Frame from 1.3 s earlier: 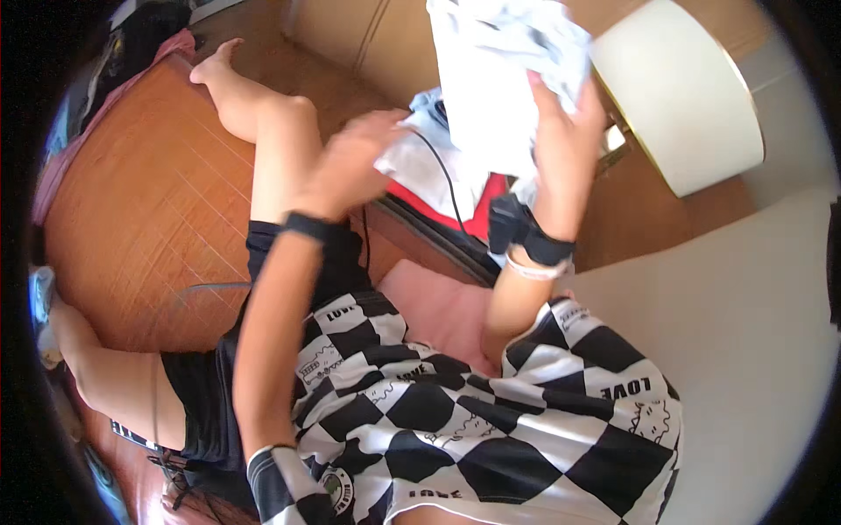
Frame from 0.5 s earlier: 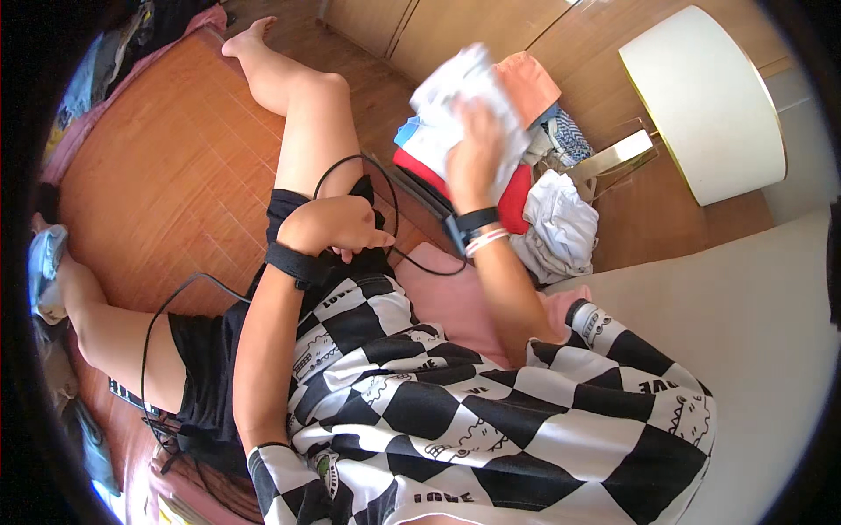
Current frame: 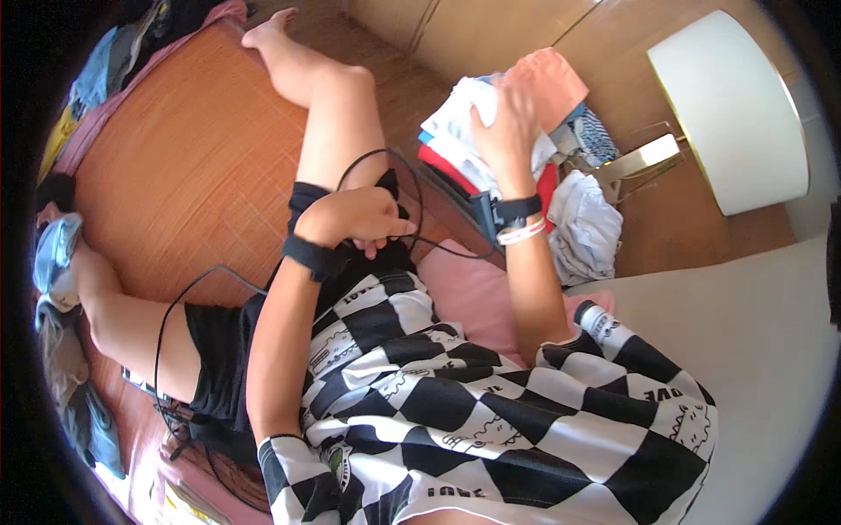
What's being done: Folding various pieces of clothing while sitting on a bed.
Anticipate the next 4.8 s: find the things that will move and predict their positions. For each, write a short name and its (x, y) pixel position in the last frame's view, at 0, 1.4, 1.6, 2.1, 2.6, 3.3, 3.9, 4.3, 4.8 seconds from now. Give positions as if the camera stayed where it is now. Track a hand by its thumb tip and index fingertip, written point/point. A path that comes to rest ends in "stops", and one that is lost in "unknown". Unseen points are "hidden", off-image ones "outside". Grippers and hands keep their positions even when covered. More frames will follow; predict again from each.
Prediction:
light blue pants: (55, 252) (55, 252) (55, 252) hidden (158, 195) (203, 192) (145, 112) (221, 181) (207, 179)
left hand: (412, 226)/(380, 238) (62, 244)/(72, 239) (56, 251)/(66, 236) unknown
right hand: (472, 111)/(495, 80) (335, 151)/(337, 112) (338, 153)/(341, 114) (338, 150)/(337, 111) (230, 151)/(224, 135) (251, 147)/(255, 139) (247, 85)/(248, 74) (288, 193)/(286, 179) (268, 172)/(276, 165)

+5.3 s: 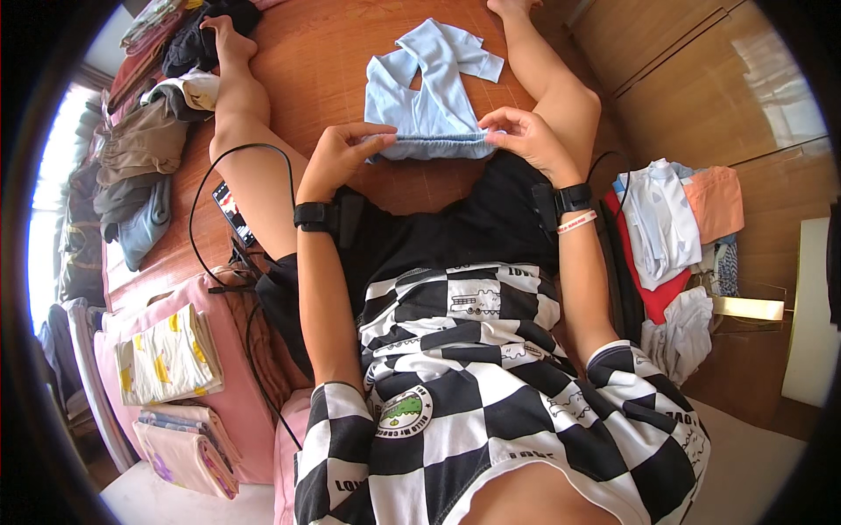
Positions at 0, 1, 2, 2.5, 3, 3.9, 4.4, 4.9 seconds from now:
light blue pants: (430, 97) (429, 96) (432, 92) (430, 86) (429, 79) (426, 79) (428, 88) (427, 78)
left hand: (392, 140)/(389, 137) (395, 142)/(389, 137) (401, 146)/(400, 134) (413, 103)/(399, 107) (421, 110)/(407, 98) (421, 111)/(429, 95) (424, 117)/(440, 100) (436, 125)/(440, 118)
right hand: (487, 135)/(483, 127) (487, 122)/(492, 125) (500, 119)/(494, 115) (455, 106)/(460, 108) (436, 120)/(438, 109) (436, 130)/(429, 119) (468, 108)/(469, 88) (440, 138)/(443, 118)

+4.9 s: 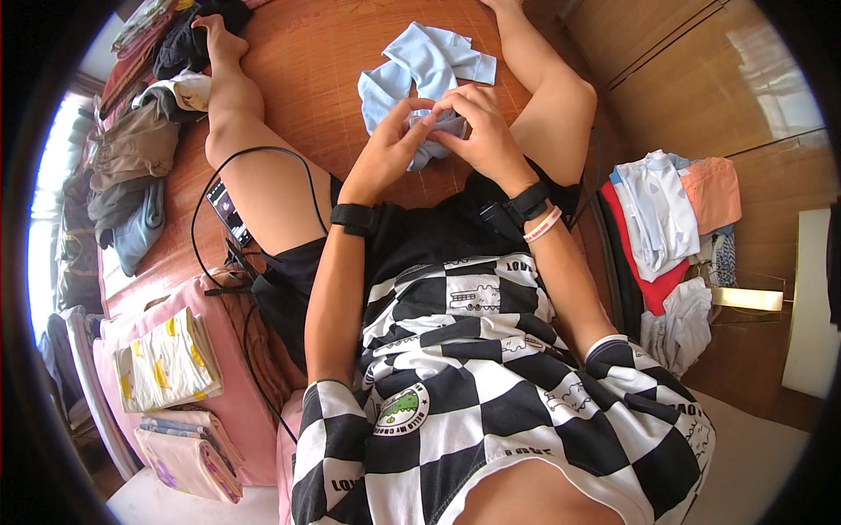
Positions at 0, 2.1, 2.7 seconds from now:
right hand: (435, 132)/(437, 112) (448, 117)/(449, 105) (445, 130)/(446, 110)

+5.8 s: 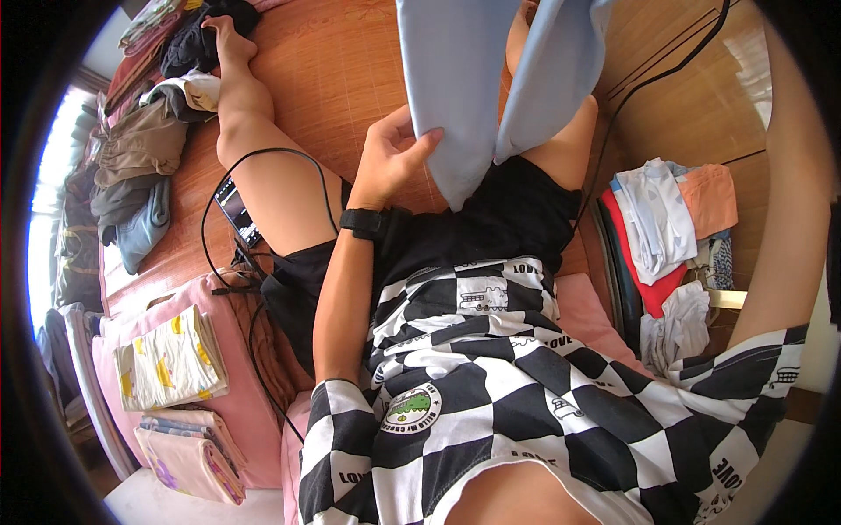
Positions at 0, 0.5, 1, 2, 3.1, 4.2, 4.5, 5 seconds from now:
light blue pants: (473, 79) (452, 83) (418, 72) (392, 65) (348, 18) outside outside (412, 18)
left hand: (439, 135)/(438, 115) (415, 143)/(436, 136) (402, 146)/(422, 123) (441, 136)/(425, 112) (300, 53)/(308, 57) (455, 70)/(435, 54) (455, 48)/(398, 10) (385, 75)/(395, 95)

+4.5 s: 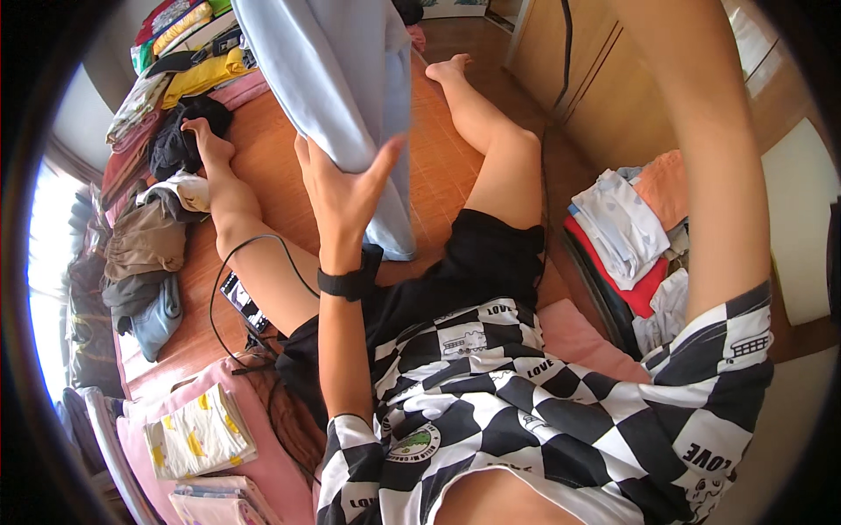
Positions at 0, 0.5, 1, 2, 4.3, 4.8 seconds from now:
light blue pants: (339, 85) (360, 106) (388, 107) (336, 106) (416, 157) (421, 158)
left hand: (390, 139)/(338, 116) (343, 170)/(357, 184) (336, 178)/(364, 147) (367, 194)/(340, 183) (316, 202)/(291, 195) outside/(567, 481)
right hand: (401, 30)/(430, 25) (417, 60)/(441, 63) (425, 55)/(447, 58) (431, 59)/(454, 57) (474, 19)/(475, 31) (488, 33)/(486, 41)

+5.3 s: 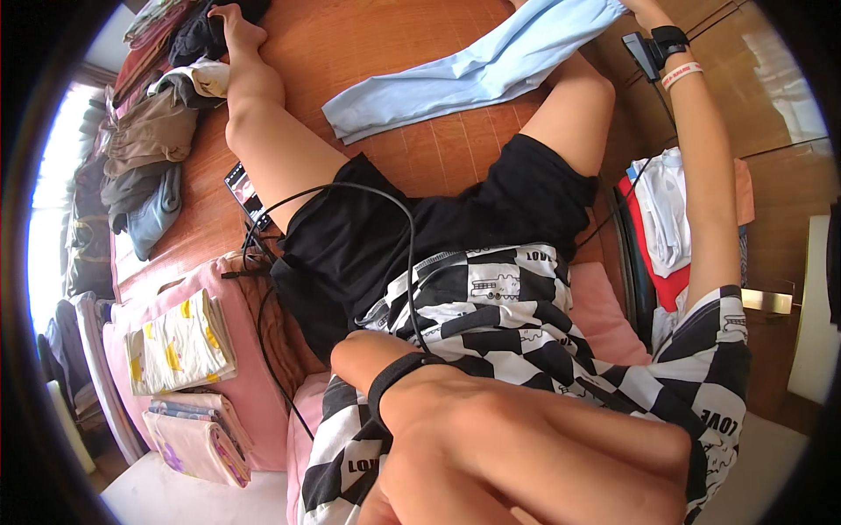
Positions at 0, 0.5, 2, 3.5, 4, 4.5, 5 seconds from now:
light blue pants: (480, 72) (481, 73) (466, 75) (446, 72) (429, 79) (427, 87) (425, 96)
left hand: outside outside (347, 112)/(328, 101) (360, 90)/(356, 102) (373, 104)/(361, 114) (363, 83)/(360, 96) (353, 77)/(347, 103)
right hand: outside outside outside (391, 77)/(391, 87) (489, 65)/(515, 65) (487, 62)/(508, 79) (486, 68)/(504, 83)

